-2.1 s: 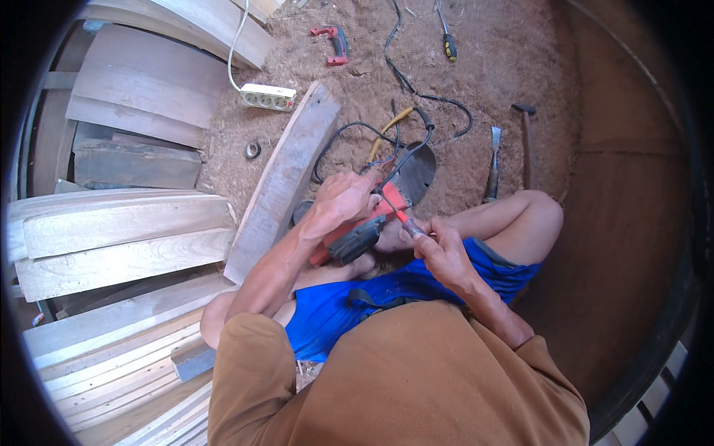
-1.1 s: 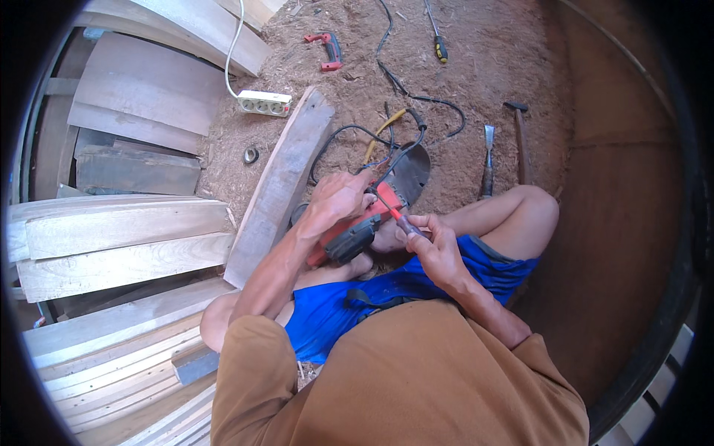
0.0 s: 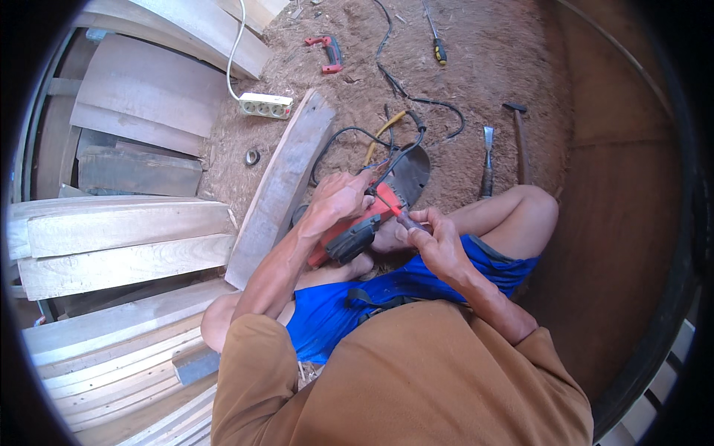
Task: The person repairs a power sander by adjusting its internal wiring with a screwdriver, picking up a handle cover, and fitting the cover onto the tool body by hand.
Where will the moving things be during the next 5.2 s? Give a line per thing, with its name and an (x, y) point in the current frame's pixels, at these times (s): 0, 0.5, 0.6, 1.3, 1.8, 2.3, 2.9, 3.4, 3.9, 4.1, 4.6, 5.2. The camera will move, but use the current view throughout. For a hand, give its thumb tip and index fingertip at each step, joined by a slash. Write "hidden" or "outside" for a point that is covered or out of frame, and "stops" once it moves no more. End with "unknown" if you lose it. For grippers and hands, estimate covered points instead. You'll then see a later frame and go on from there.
red and black power sander: (349, 231) (348, 232) (349, 232) (349, 231) (341, 220) (340, 217) (343, 224) stops
red-handled screwdriver: (402, 216) (399, 217) (401, 218) (399, 218) (416, 203) (412, 204) (395, 214) stops
left hand: (369, 201)/(364, 184) (368, 199)/(361, 183) (369, 200)/(363, 183) (364, 197)/(362, 182) (359, 192)/(359, 176) stops
right hand: (411, 228)/(411, 218) (409, 238)/(412, 222) (407, 236)/(409, 222) (405, 231)/(407, 218) (431, 225)/(428, 207) (425, 226)/(423, 206) (417, 244)/(411, 216) (410, 238)/(403, 210) (409, 238)/(403, 210) (409, 239)/(404, 211) (401, 237)/(396, 209) (401, 226)/(401, 206)

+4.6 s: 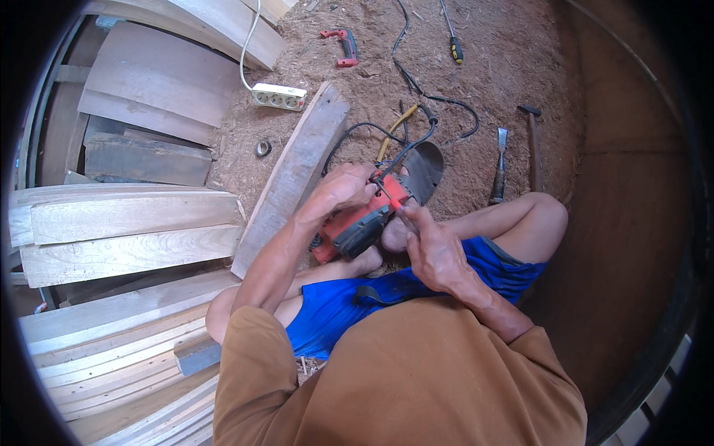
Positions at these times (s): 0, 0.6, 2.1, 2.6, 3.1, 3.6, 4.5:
right hand: (412, 236)/(408, 207) (412, 225)/(413, 204) (421, 223)/(418, 205) (420, 226)/(411, 205) (420, 226)/(414, 207) (419, 226)/(414, 208) (414, 223)/(410, 208)

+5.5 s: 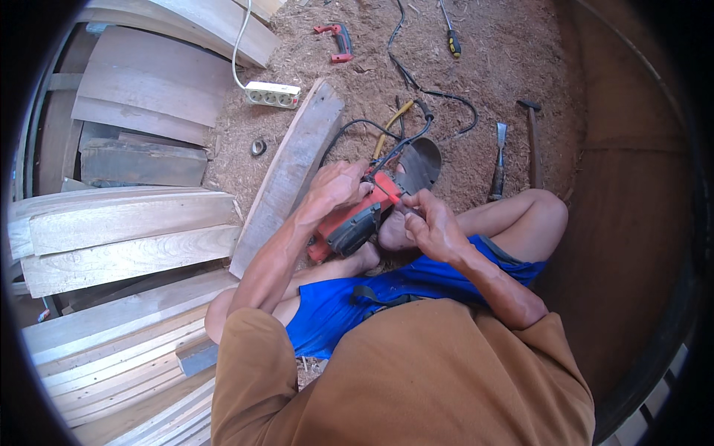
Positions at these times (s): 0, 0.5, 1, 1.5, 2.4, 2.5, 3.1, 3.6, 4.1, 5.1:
red and black power sander: (349, 221) (349, 219) (347, 213) (342, 217) (366, 218) stops
red-handled screwdriver: (400, 205) (401, 203) (446, 175) (446, 182) stops
left hand: (367, 189)/(360, 174) (368, 189)/(361, 170) (332, 208)/(329, 187) (317, 188)/(318, 185) (345, 171)/(353, 175) (348, 172)/(354, 175) (350, 179)/(359, 175) stops
right hand: (408, 217)/(406, 206) (409, 213)/(405, 201) (443, 182)/(442, 162) (341, 183)/(343, 174) (355, 178)/(365, 176) (355, 179)/(365, 176) (359, 180)/(366, 177) (362, 179)/(359, 176) (360, 181)/(363, 175) (380, 172)/(376, 166)

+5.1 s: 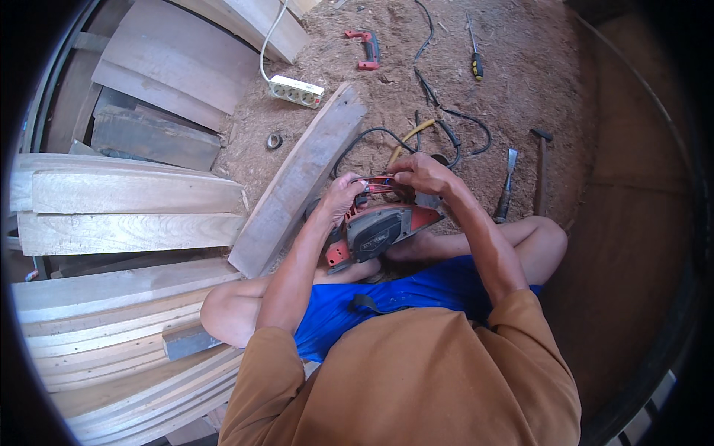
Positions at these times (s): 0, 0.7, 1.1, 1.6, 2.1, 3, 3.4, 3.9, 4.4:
red and black handle cover: (369, 48) (369, 48) (369, 48) (369, 48) (369, 48) (369, 48) (371, 45) (379, 45) (397, 149)
left hand: (365, 182)/(366, 181) (365, 182)/(366, 182) (365, 182)/(366, 182) (366, 182)/(367, 182) (367, 183)/(368, 182) (370, 190)/(371, 190) (369, 197)/(369, 196) (360, 186)/(369, 195) (337, 164)/(378, 177)
right hand: (393, 181)/(390, 175) (400, 180)/(397, 173) (408, 188)/(407, 177) (407, 186)/(408, 180) (404, 188)/(407, 184) (384, 74)/(399, 78) (371, 59)/(390, 61) (387, 60)/(394, 68) (419, 166)/(423, 154)

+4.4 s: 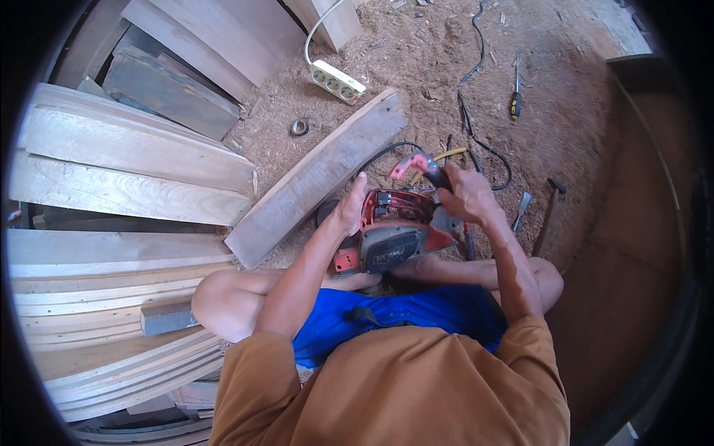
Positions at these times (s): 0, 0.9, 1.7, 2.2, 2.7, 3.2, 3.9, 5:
red and black handle cover: (431, 172) (406, 194) (410, 194) (418, 198) (419, 197) (419, 197) (416, 194) (444, 174)
left hand: (363, 169)/(398, 191) (379, 178)/(398, 190) (383, 184)/(390, 189) (381, 183)/(389, 187) (380, 183)/(388, 187) (380, 182)/(388, 187) (368, 171)/(393, 188) (367, 169)/(392, 186)
right hand: (443, 191)/(448, 180) (429, 206)/(430, 193) (430, 204)/(431, 194) (442, 190)/(435, 173) (446, 191)/(444, 177) (443, 197)/(440, 180) (426, 205)/(426, 189) (464, 187)/(457, 164)

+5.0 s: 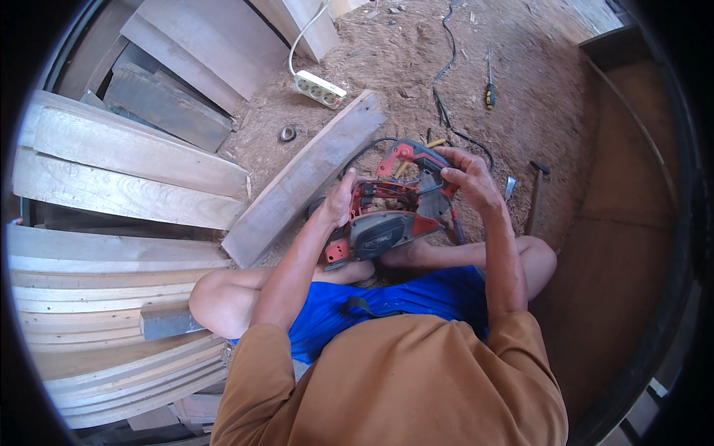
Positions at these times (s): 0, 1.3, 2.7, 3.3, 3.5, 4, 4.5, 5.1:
red and black handle cover: (422, 157) (405, 170) (393, 186) (398, 177) (398, 178) (401, 182) stops
left hand: (352, 167)/(378, 182) (351, 164)/(380, 179) (356, 166)/(383, 181) (354, 166)/(381, 177) (365, 173)/(381, 180) (366, 177)/(374, 177) (364, 177)/(371, 175) (362, 180)/(364, 174)
right hand: (444, 170)/(435, 151) (427, 179)/(415, 164) (415, 191)/(401, 177) (420, 184)/(407, 170) (418, 185)/(406, 170) (424, 181)/(414, 171) (419, 185)/(412, 178) (430, 182)/(427, 181)

